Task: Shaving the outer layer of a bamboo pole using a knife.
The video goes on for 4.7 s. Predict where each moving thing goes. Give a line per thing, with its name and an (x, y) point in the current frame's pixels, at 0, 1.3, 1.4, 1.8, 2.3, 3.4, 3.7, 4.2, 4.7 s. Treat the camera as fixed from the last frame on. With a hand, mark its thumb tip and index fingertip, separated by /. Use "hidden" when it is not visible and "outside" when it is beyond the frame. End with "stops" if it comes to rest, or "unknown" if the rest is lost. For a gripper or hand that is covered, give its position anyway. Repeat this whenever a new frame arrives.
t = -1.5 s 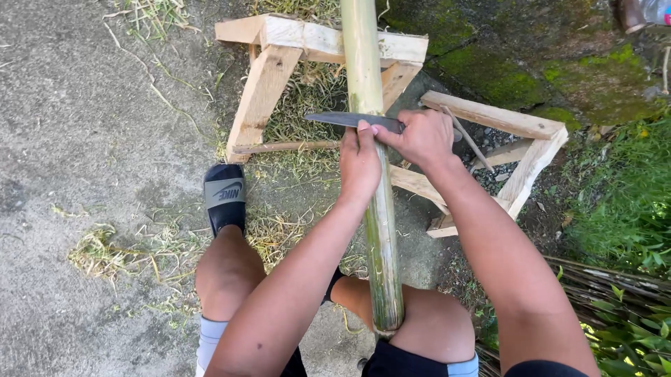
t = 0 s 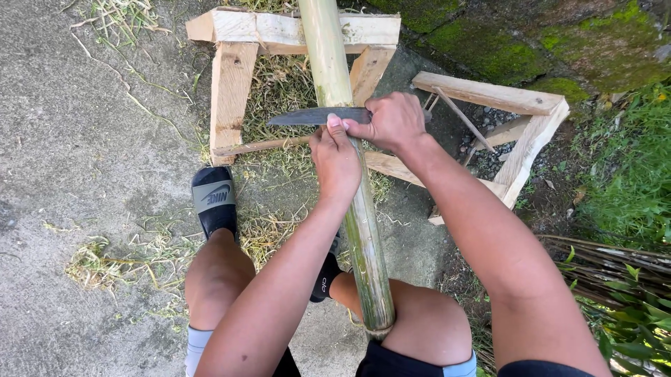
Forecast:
knife with a dark steel blade: (344, 115) (333, 109) (335, 107) (335, 112) (337, 113) (335, 112) (329, 103) (331, 105) (339, 115)
left hand: (332, 119)/(345, 124) (326, 111)/(335, 118) (324, 106)/(339, 122) (323, 114)/(338, 121) (325, 116)/(341, 122) (323, 114)/(339, 118) (317, 104)/(342, 117) (325, 109)/(336, 107) (337, 120)/(332, 118)
right hand: (339, 129)/(378, 126) (332, 122)/(370, 122) (331, 117)/(368, 121) (331, 124)/(370, 129) (333, 127)/(373, 126) (332, 124)/(373, 121) (327, 113)/(364, 125) (332, 116)/(365, 125) (340, 131)/(374, 128)

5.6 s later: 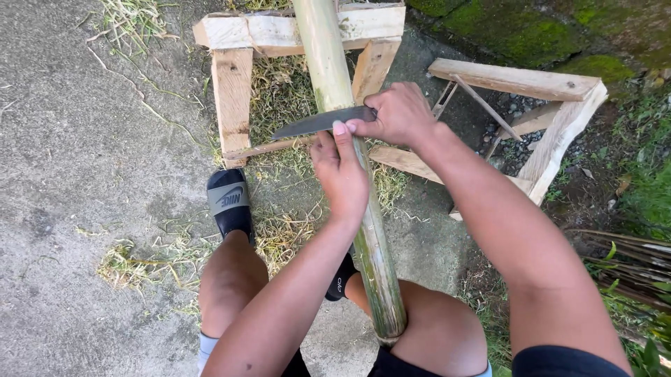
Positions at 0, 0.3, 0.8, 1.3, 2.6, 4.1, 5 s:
knife with a dark steel blade: (344, 117) (347, 113) (343, 107) (347, 115) (344, 106) (374, 88) (357, 116)
left hand: (341, 127)/(338, 120) (340, 124)/(333, 118) (339, 118)/(320, 122) (342, 123)/(339, 120) (343, 110)/(334, 117) (336, 120)/(327, 118) (348, 123)/(330, 120)
right hand: (346, 131)/(382, 124) (344, 129)/(378, 122) (341, 121)/(374, 127) (347, 135)/(386, 122) (344, 119)/(375, 132) (384, 94)/(355, 112) (355, 130)/(395, 126)

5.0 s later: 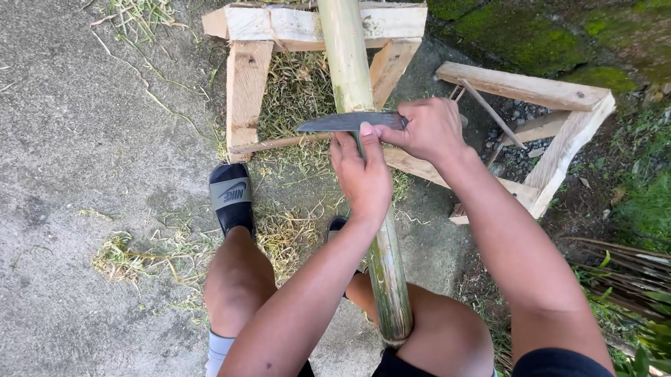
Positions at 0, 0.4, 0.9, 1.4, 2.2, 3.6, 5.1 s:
knife with a dark steel blade: (372, 120) (372, 121) (370, 117) (370, 119) (356, 107) (373, 117) (360, 116)
left hand: (367, 128)/(346, 123) (369, 128)/(346, 123) (371, 126)/(339, 120) (367, 127)/(336, 120) (360, 119)/(332, 118) (374, 124)/(333, 125) (363, 121)/(334, 126)
right hand: (371, 134)/(409, 132) (371, 137)/(408, 131) (372, 137)/(405, 128) (369, 132)/(403, 134) (361, 124)/(385, 144) (376, 129)/(411, 133) (364, 130)/(384, 150)

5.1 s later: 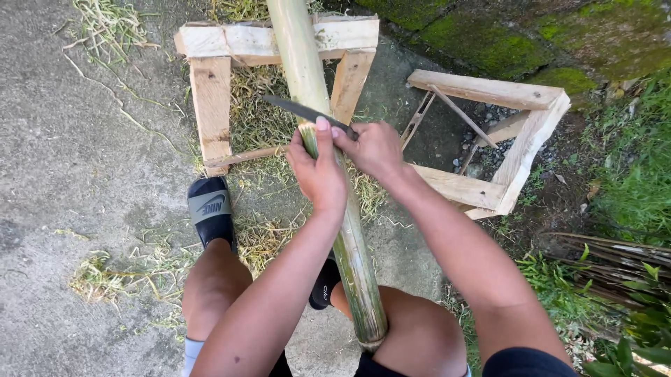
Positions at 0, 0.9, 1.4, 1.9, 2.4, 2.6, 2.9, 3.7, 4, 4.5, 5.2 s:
knife with a dark steel blade: (327, 119) (337, 104) (347, 119) (344, 120) (329, 113) (342, 118) (341, 119) (334, 118) (324, 103) (349, 123) (349, 126)
left hand: (324, 122)/(302, 129) (297, 130)/(315, 128) (325, 127)/(302, 126) (322, 124)/(300, 128) (321, 117)/(303, 128) (323, 125)/(302, 126) (324, 122)/(303, 127) (317, 122)/(309, 129) (312, 117)/(310, 129) (330, 133)/(304, 130) (338, 131)/(302, 130)
right hand: (331, 131)/(354, 150) (353, 122)/(364, 160) (343, 133)/(382, 135) (338, 134)/(382, 139) (336, 127)/(363, 152) (339, 132)/(380, 139) (335, 132)/(379, 139) (330, 132)/(372, 135) (323, 112)/(353, 132) (345, 134)/(376, 141) (346, 137)/(380, 144)

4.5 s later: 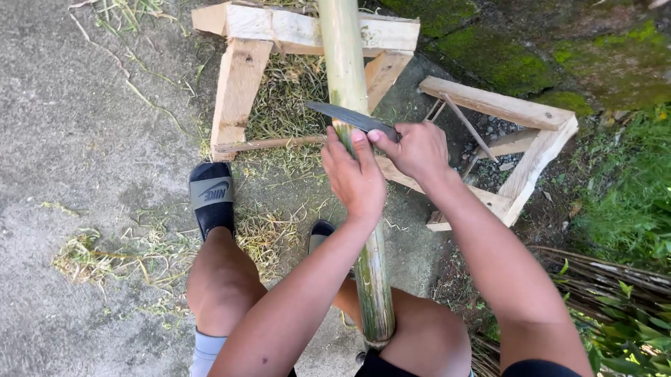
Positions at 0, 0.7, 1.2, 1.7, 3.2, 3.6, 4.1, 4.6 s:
knife with a dark steel blade: (372, 125) (371, 128) (373, 125) (371, 123) (379, 121) (377, 121) (375, 120) (386, 120)
left hand: (360, 133)/(328, 128) (367, 133)/(326, 127) (369, 127)/(326, 126) (380, 130)/(327, 131) (384, 126)/(330, 129) (382, 126)/(331, 129) (378, 129)/(334, 128) (389, 128)/(333, 129)
right hand: (368, 136)/(395, 145) (369, 139)/(398, 149) (372, 138)/(403, 147) (377, 131)/(390, 146) (387, 125)/(410, 139) (386, 126)/(416, 138) (380, 131)/(405, 150) (395, 124)/(419, 143)

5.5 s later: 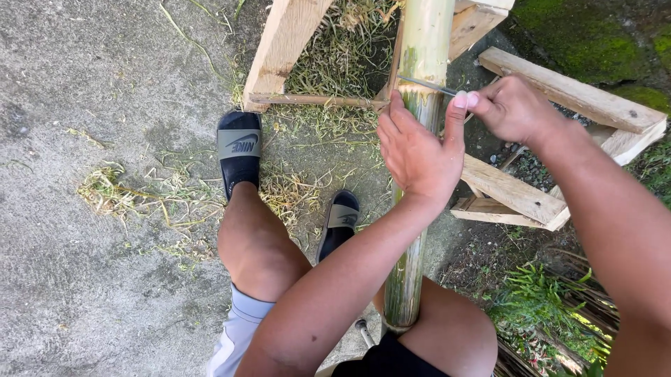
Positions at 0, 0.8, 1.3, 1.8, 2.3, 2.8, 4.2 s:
knife with a dark steel blade: (446, 90) (444, 83) (449, 92) (443, 88) (452, 81) (449, 89) (455, 79)
right hand: (462, 101)/(481, 117) (463, 107)/(450, 130) (466, 97)/(488, 119) (447, 108)/(458, 140) (468, 107)/(456, 128) (467, 106)/(473, 134) (470, 94)/(460, 114)

